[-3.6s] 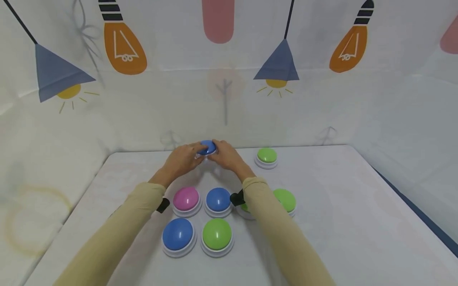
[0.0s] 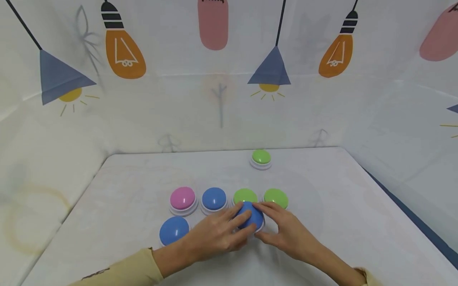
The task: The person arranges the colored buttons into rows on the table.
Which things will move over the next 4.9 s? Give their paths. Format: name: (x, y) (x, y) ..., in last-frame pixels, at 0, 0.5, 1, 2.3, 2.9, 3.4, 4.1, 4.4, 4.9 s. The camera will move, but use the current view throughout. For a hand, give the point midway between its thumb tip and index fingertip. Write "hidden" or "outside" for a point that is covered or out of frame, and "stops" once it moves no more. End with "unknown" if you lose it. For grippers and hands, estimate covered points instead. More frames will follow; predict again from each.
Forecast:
blue button with white base: (250, 218) (252, 229) (252, 232) stops
left hand: (253, 234) (257, 246) (258, 248) (256, 246) (254, 240) (257, 208) (248, 172) (247, 167) (246, 165)
right hand: (256, 222) (258, 234) (258, 236) (256, 238) (258, 231) (268, 200) (279, 172) (279, 170) (276, 169)

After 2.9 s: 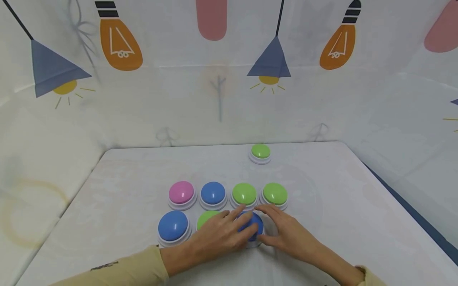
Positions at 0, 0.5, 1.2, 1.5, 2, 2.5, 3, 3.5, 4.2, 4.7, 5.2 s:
left hand: (254, 235) (256, 202) (248, 166) (246, 162) (245, 159) (251, 155) (254, 155) (255, 156) (256, 161) stops
right hand: (257, 225) (267, 195) (279, 167) (279, 165) (276, 163) (275, 158) (270, 153) (269, 152) (265, 154) stops

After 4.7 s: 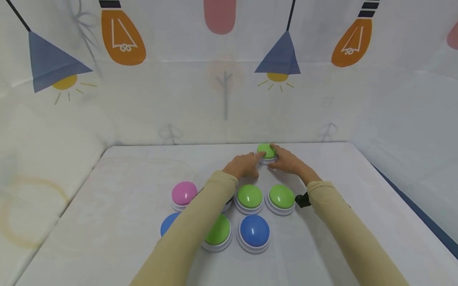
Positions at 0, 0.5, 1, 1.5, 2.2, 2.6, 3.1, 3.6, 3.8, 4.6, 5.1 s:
green button with white base: (267, 153) (268, 153) (267, 153) (267, 154) (267, 154) (267, 152) (267, 151) (265, 155) (266, 158) (271, 172) (274, 185)
left hand: (262, 164) (264, 164) (264, 164) (264, 165) (264, 165) (264, 162) (264, 161) (262, 165) (262, 168) (267, 184) (270, 195)
right hand: (272, 155) (272, 155) (272, 155) (272, 154) (271, 154) (270, 153) (268, 151) (268, 155) (269, 158) (274, 173) (276, 186)

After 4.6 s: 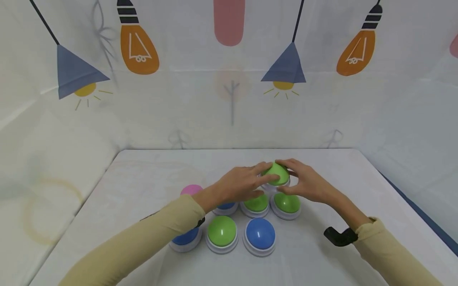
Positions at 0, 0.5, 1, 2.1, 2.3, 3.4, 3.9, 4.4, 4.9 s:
green button with white base: (276, 176) (279, 188) (283, 204) (298, 228) (299, 232) (298, 239) stops
left hand: (272, 188) (275, 198) (280, 214) (298, 240) (299, 242) (297, 254) (297, 255) (297, 255) (298, 247)
right hand: (279, 177) (282, 189) (285, 204) (300, 228) (300, 232) (300, 239) (300, 240) (300, 239) (302, 231)

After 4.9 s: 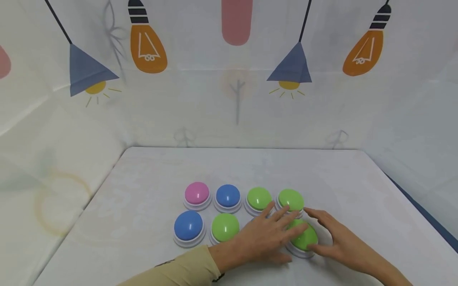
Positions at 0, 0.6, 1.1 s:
left hand: (303, 246) (278, 206) (241, 181)
right hand: (307, 230) (308, 205) (313, 194)

